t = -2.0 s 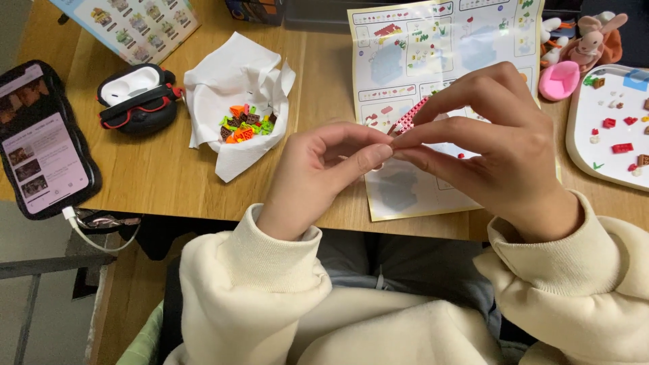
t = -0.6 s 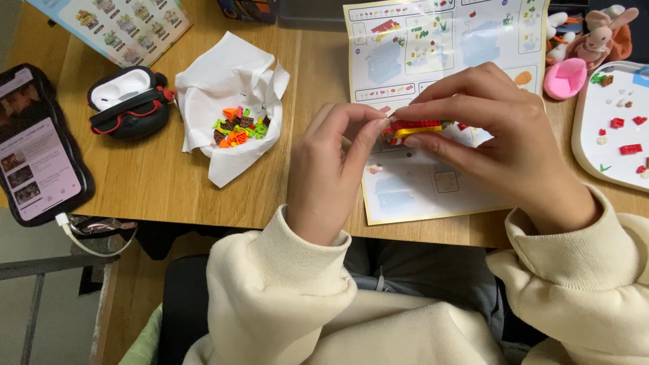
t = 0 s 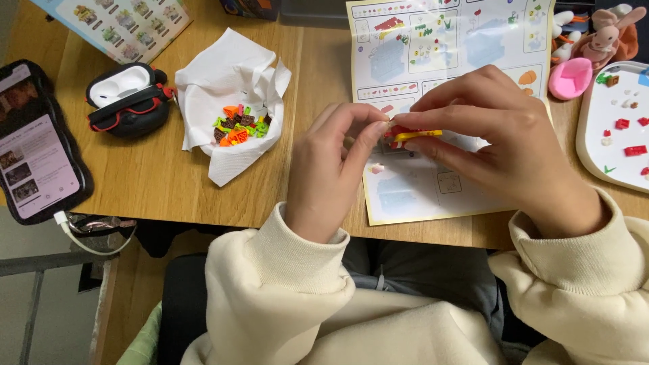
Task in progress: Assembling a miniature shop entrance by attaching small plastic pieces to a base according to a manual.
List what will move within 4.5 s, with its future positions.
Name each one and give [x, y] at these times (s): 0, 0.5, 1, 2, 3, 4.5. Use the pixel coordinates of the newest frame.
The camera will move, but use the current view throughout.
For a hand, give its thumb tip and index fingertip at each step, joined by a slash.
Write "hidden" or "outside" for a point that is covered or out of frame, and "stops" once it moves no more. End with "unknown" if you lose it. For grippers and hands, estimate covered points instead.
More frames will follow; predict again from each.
red and yellow brick assembly: [414, 134] [417, 137] [419, 126] [419, 118] [424, 110] [428, 106]
paper instruction sheet: [451, 101] [451, 101] [451, 101] [451, 101] [463, 97] [466, 97]
left hand: [381, 123]/[383, 125] [383, 128]/[383, 128] [381, 125]/[383, 125] [368, 80]/[348, 46] [360, 30]/outside [366, 29]/[353, 1]
right hand: [412, 139]/[401, 117] [410, 141]/[401, 120] [410, 135]/[396, 116] [414, 122]/[398, 102] [433, 120]/[415, 78] [541, 139]/[525, 115]

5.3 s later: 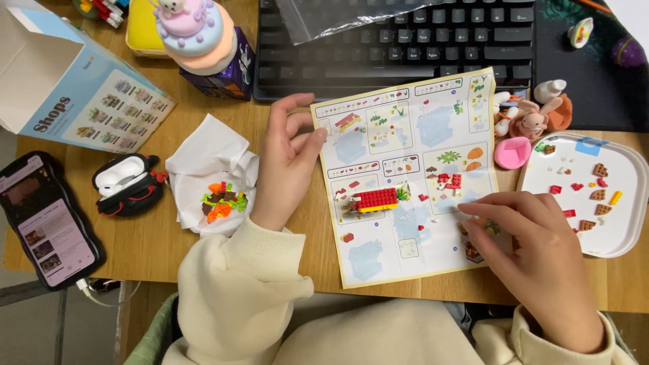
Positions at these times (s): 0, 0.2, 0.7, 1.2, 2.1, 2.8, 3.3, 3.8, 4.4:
tiny white plastic piece: hidden hidden hidden hidden [450, 195] [426, 241] [417, 242] [407, 250] [401, 240]
left hand: [323, 130]/[313, 101] [322, 126]/[311, 99] [323, 128]/[310, 100] [324, 131]/[303, 101] [298, 143]/[296, 119] [410, 250]/[409, 245] [403, 248]/[402, 245] [395, 247]/[394, 244] [390, 236]/[391, 231]
right hand: [474, 226]/[463, 207] [470, 225]/[458, 207] [456, 201]/[468, 187] [459, 195]/[463, 180] [453, 197]/[461, 195] [440, 241]/[433, 238] [429, 239]/[421, 240] [414, 257]/[417, 242] [413, 245]/[412, 234]

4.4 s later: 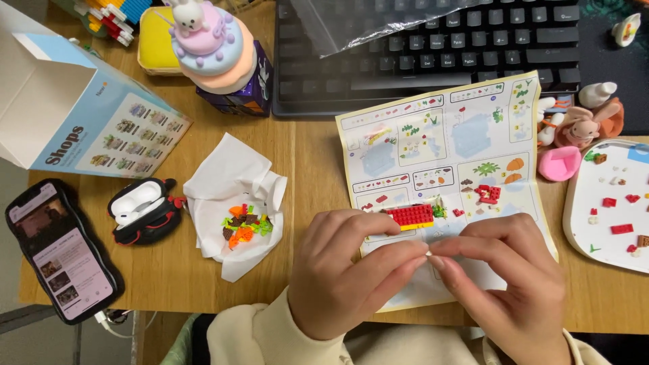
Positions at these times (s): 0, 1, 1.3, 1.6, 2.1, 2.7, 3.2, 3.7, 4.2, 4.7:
tiny white plastic piece: [428, 253] [384, 235] [384, 232] [386, 227] [387, 223] [386, 221] [385, 220] [359, 140] [352, 136] [353, 135]
left hand: [417, 250]/[418, 245] [377, 230]/[373, 231] [377, 225]/[375, 228] [378, 221]/[377, 224] [375, 220]/[377, 222] [373, 219]/[378, 217] [372, 216]/[377, 214] [354, 145]/[358, 148] [350, 141]/[354, 140] [350, 139]/[356, 138]
right hand: [439, 257]/[439, 246] [507, 261]/[496, 236] [497, 262]/[482, 236] [478, 253]/[467, 227] [489, 245]/[478, 220] [476, 249]/[466, 224] [418, 238]/[420, 189] [400, 232]/[391, 189] [406, 229]/[390, 196] [409, 231]/[392, 198]

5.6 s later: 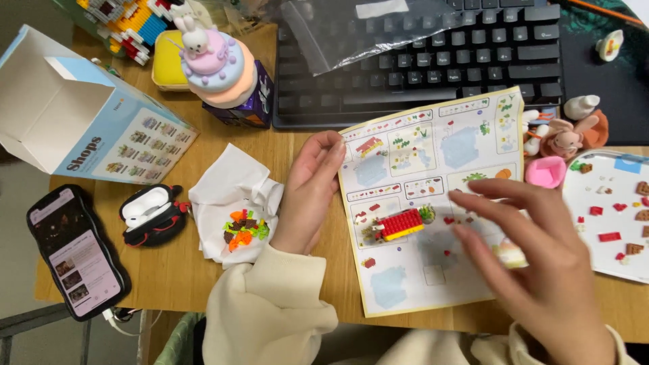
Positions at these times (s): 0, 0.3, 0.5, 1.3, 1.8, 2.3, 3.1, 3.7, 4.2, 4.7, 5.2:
paper instruction sheet: [441, 201] [435, 201] [431, 198] stops
tiny white plastic piece: hidden hidden hidden [387, 249] [398, 263] [395, 262] [390, 258] [387, 251] stops
tiny white plastic piece: hidden hidden hidden [458, 239] [417, 256] [402, 256] [395, 252] [389, 248] stops
left hand: [340, 148]/[344, 145] [336, 148]/[337, 145] [334, 147]/[335, 143] [379, 243]/[379, 242] [387, 257]/[389, 251] [385, 254]/[387, 251] [382, 249]/[381, 246] [380, 245]/[377, 244] [383, 246]/[374, 238] [377, 250]/[380, 249] [373, 247]/[379, 246]
right hand: [461, 229]/[457, 195] [512, 249]/[504, 223] [476, 252]/[471, 231] [466, 248]/[469, 235] [425, 254]/[429, 248] [412, 254]/[411, 248] [402, 258]/[403, 245] [395, 247]/[398, 237] [390, 250]/[397, 237] [388, 251]/[390, 241] [385, 251]/[387, 238]

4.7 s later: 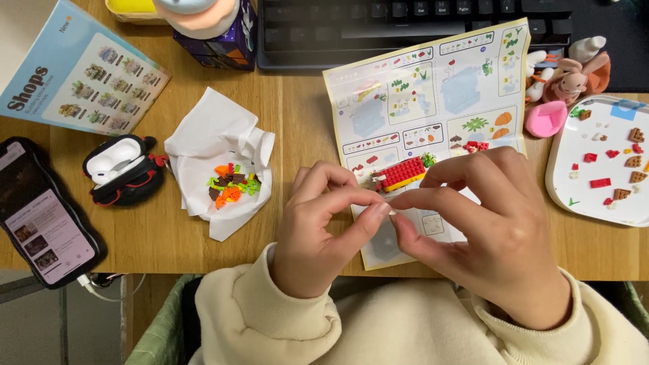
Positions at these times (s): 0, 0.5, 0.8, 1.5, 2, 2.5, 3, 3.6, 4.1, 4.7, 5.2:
tiny white plastic piece: [391, 212] [391, 207] [391, 202] [401, 128] [400, 126] [401, 127] [400, 129] stops
tiny white plastic piece: [392, 210] [392, 205] [389, 198] [399, 126] [398, 125] [399, 125] [398, 127] stops
left hand: [383, 206]/[385, 205] [379, 202]/[384, 201] [364, 190]/[383, 194] [336, 111]/[313, 64] [337, 111]/[332, 60] [341, 110]/[338, 65] stops
right hand: [396, 205]/[399, 195] [392, 206]/[396, 192] [393, 201]/[402, 186] [402, 126]/[411, 119] [404, 127]/[408, 114] [403, 129]/[407, 116] [403, 132]/[406, 119] stops

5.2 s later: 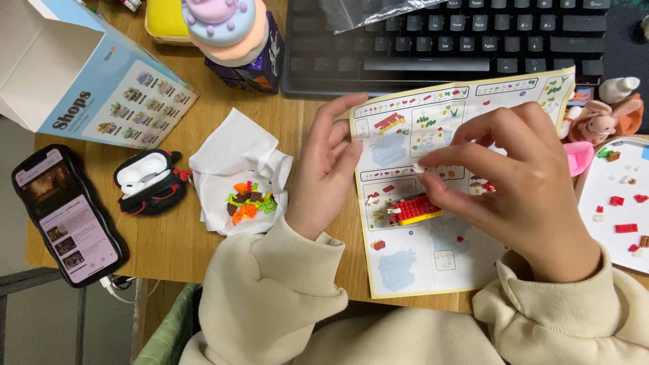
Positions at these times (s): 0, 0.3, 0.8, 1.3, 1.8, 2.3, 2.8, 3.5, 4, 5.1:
tiny white plastic piece: [418, 168] [418, 169] [419, 170] [415, 206] [401, 221] [396, 220] [398, 218] [404, 215] hidden hidden
tiny white plastic piece: [416, 166] [416, 167] [417, 168] [413, 204] [399, 219] [395, 219] [397, 216] [404, 213] hidden hidden
left hand: [361, 143]/[364, 99] [362, 142]/[365, 100] [362, 141]/[365, 98] [364, 144]/[340, 89] [393, 219]/[387, 215] [391, 213]/[384, 210] [392, 208]/[386, 212] [396, 203]/[395, 207] stops
right hand: [421, 170]/[425, 158] [422, 170]/[426, 159] [423, 170]/[427, 161] [420, 204]/[419, 197] [405, 224]/[405, 206] [405, 223]/[401, 207] [409, 224]/[401, 206] [413, 216]/[411, 205] [415, 215]/[414, 206] [416, 215]/[416, 207]

